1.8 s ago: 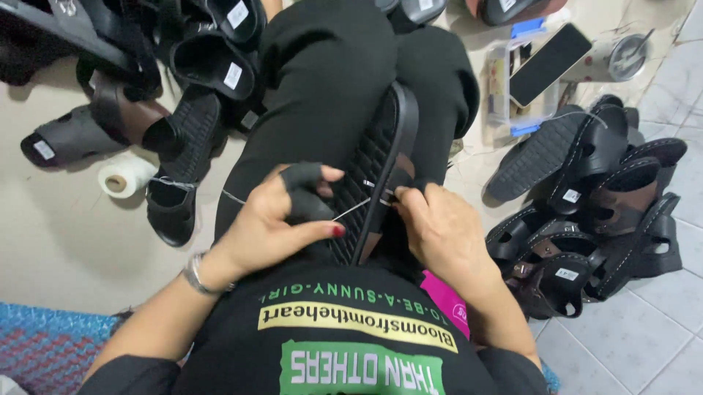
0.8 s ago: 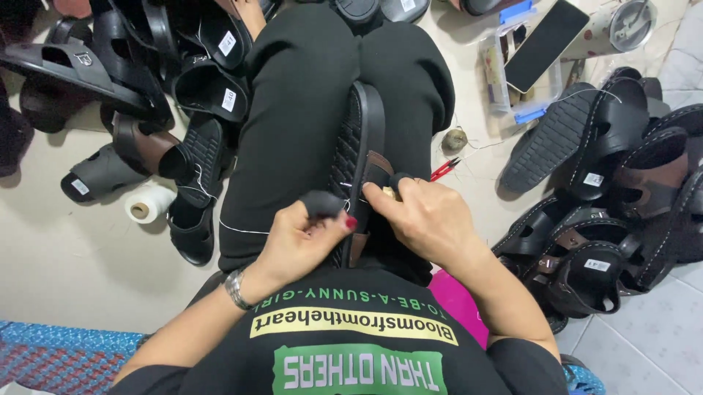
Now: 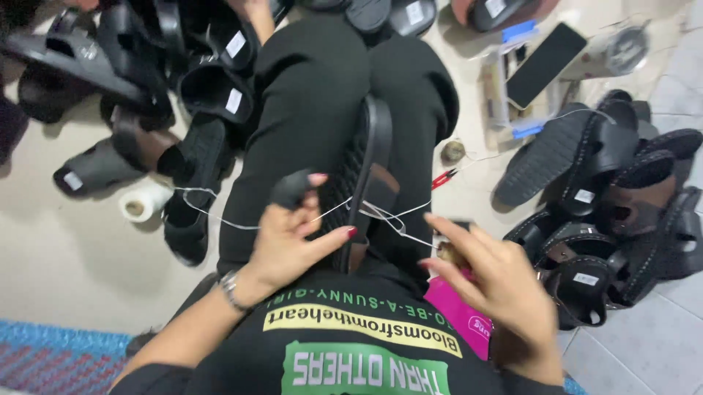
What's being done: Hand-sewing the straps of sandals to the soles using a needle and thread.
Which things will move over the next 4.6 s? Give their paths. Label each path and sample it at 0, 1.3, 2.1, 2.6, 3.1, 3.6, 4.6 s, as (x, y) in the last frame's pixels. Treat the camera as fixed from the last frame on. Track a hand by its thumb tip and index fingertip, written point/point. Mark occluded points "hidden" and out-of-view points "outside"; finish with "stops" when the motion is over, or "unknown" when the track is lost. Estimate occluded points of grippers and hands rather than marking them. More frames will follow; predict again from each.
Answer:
wooden-handled sewing awl: (448, 252) (404, 227) (419, 225) (415, 170) (436, 152) (440, 199) (382, 195)
white sewing thread: (368, 208) (364, 194) (343, 199) (342, 196) (294, 209) (352, 195) (352, 196)
left hand: (344, 237)/(324, 180) (319, 227)/(312, 183) (320, 250)/(308, 254) (307, 243)/(274, 260) (155, 164)/(141, 136) (293, 209)/(307, 177) (357, 231)/(359, 142)
right hand: (429, 266)/(430, 216) (403, 222)/(413, 225) (397, 221)/(398, 205) (388, 156)/(394, 163) (441, 164)/(442, 155) (434, 205)/(420, 172) (377, 203)/(368, 181)

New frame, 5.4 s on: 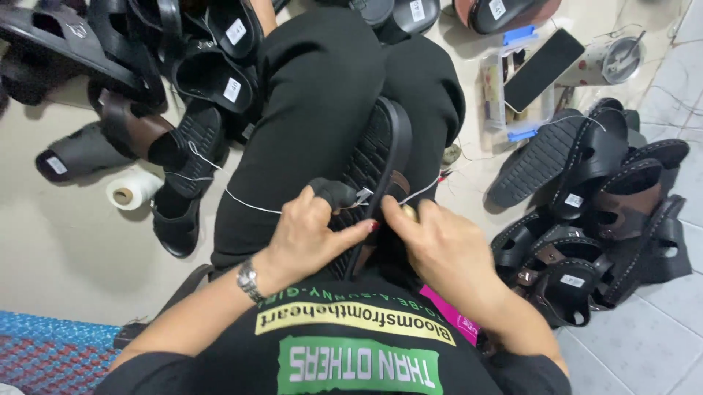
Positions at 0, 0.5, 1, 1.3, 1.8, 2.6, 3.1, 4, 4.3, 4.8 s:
black sandal with brown straps: (376, 187) (370, 185) (376, 186) (382, 184) (371, 173) (371, 173) (371, 173) (375, 187) stops
wooden-handled sewing awl: (408, 212) (418, 229) (449, 214) (446, 216) (669, 256) (496, 159) (480, 180) (406, 196) stops
white sewing thread: (360, 197) (368, 199) (377, 196) (394, 192) (378, 185) (381, 181) (344, 182) (366, 194) (364, 195) (363, 186)
left hand: (366, 225)/(345, 197) (361, 237)/(350, 166) (383, 239)/(369, 165) (368, 225)/(363, 189) (156, 116)/(145, 96) (290, 246)/(250, 256) (158, 189)/(128, 180) (365, 228)/(381, 138) (342, 207)/(328, 201) (375, 213)/(357, 189)
right hand: (412, 222)/(389, 201) (390, 227)/(389, 220) (436, 226)/(432, 207) (443, 217)/(433, 197) (647, 234)/(643, 254) (480, 142)/(473, 151) (467, 181)/(468, 147) (402, 207)/(388, 174) (397, 198)/(401, 184) (407, 199)/(393, 186)

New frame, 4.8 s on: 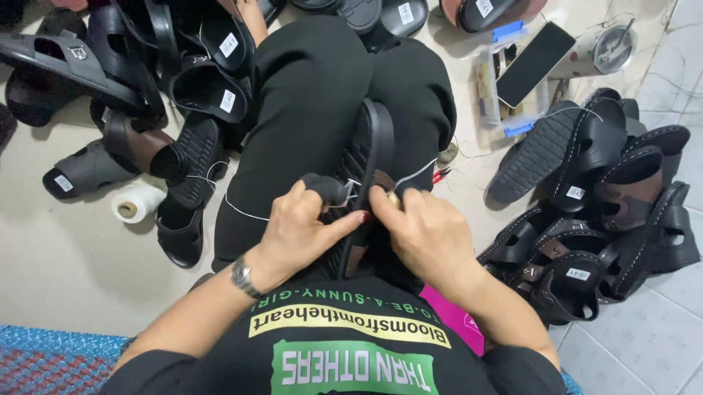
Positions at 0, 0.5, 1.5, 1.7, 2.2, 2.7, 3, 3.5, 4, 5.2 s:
wooden-handled sewing awl: (391, 197) (428, 230) (666, 236) (429, 210) (464, 152) (426, 193) (425, 191) (423, 190) (425, 187) (402, 202)
white sewing thread: (350, 191) (360, 194) (365, 188) (365, 189) (372, 176) (356, 190) (356, 190) (356, 190) (356, 190) (361, 197)
left hand: (364, 217)/(345, 194) (349, 230)/(329, 163) (202, 149)/(187, 140) (326, 212)/(282, 218) (336, 216)/(298, 230) (216, 145)/(184, 90) (339, 217)/(350, 121) (349, 223)/(367, 125) (350, 225)/(368, 128) (369, 226)/(350, 205)
right hand: (395, 203)/(380, 190) (395, 227)/(406, 206) (642, 207)/(664, 203) (399, 217)/(406, 178) (436, 135)/(437, 147) (414, 204)/(394, 172) (414, 203)/(389, 172) (417, 198)/(389, 173) (418, 198)/(389, 175) (402, 201)/(387, 189)

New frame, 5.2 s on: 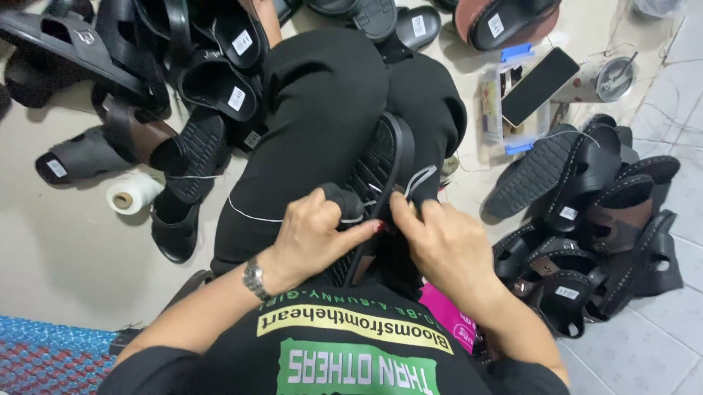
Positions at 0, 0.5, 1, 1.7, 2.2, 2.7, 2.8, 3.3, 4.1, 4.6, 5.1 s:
wooden-handled sewing awl: (410, 208) (412, 208) (484, 259) (441, 222) (666, 252) (457, 190) (451, 172) (447, 200) (412, 198) (406, 194) (466, 238)
white sewing thread: (369, 201) (364, 195) (386, 204) (380, 199) (376, 191) (390, 192) (383, 186) (361, 187) (364, 190) (369, 195) (376, 189)
left hand: (374, 230)/(356, 208) (351, 206)/(352, 191) (354, 227)/(345, 173) (365, 233)/(365, 180) (214, 140)/(208, 113) (369, 201)/(362, 170) (365, 207)/(331, 198) (258, 146)/(230, 107) (360, 221)/(381, 137) (343, 224)/(356, 218) (373, 220)/(359, 181)
right hand: (410, 208)/(396, 195) (401, 207)/(387, 184) (449, 276)/(465, 223) (434, 217)/(422, 195) (585, 203)/(593, 179) (431, 191)/(423, 196) (429, 165)/(423, 173) (433, 207)/(416, 175) (411, 211)/(388, 179) (404, 200)/(401, 188) (472, 262)/(442, 213)

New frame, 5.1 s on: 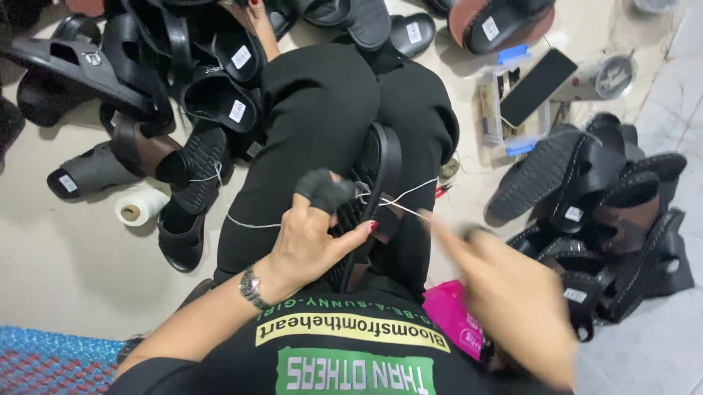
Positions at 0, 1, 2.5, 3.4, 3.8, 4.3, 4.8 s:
wooden-handled sewing awl: (464, 247) (573, 233) (436, 199) (407, 197) (467, 235) (462, 207) (626, 207)
white sewing thread: (371, 197) (376, 196) (369, 194) (366, 192) (375, 191) (394, 190) (385, 191)
left hand: (369, 229)/(354, 190) (253, 158)/(229, 147) (345, 220)/(365, 122) (344, 209)/(352, 189) (371, 222)/(357, 180) (362, 230)/(364, 177) (224, 142)/(205, 107)
right hand: (470, 270)/(439, 221) (560, 189)/(562, 197) (425, 207)/(405, 181) (399, 201)/(396, 189) (463, 249)/(442, 211) (443, 218)/(436, 201) (584, 182)/(606, 164)

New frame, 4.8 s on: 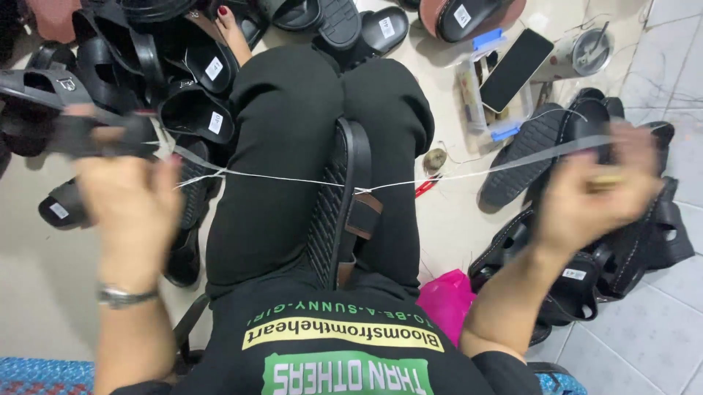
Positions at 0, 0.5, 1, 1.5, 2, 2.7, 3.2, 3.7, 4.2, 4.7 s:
black sandal with brown straps: (344, 203) (344, 203) (342, 189) (353, 172) (351, 187) (350, 181) (352, 178) (350, 178) (351, 177) (344, 179)
wooden-handled sewing awl: (604, 180) (435, 166) (383, 147) (372, 136) (404, 193) (398, 187) (405, 186) (401, 185) (387, 179) (382, 186)
white sewing thread: (354, 188) (358, 181) (333, 189) (299, 226) (336, 182) (336, 182) (336, 182) (336, 182) (336, 182) (341, 175)
left hand: (195, 157)/(171, 125) (335, 211)/(305, 216) (329, 250)/(305, 224) (341, 243)/(331, 226) (285, 197)/(262, 106) (336, 206)/(346, 125) (339, 207)/(347, 126) (339, 204)/(346, 126) (339, 204)/(337, 130) (333, 197)/(335, 177)
right hand: (561, 158)/(577, 138) (421, 167)/(414, 174) (347, 143)/(393, 93) (349, 134)/(367, 81) (399, 200)/(373, 176) (396, 193)/(366, 174) (401, 194)/(371, 172) (396, 191)/(368, 169) (376, 185)/(360, 164) (374, 183)/(371, 172)

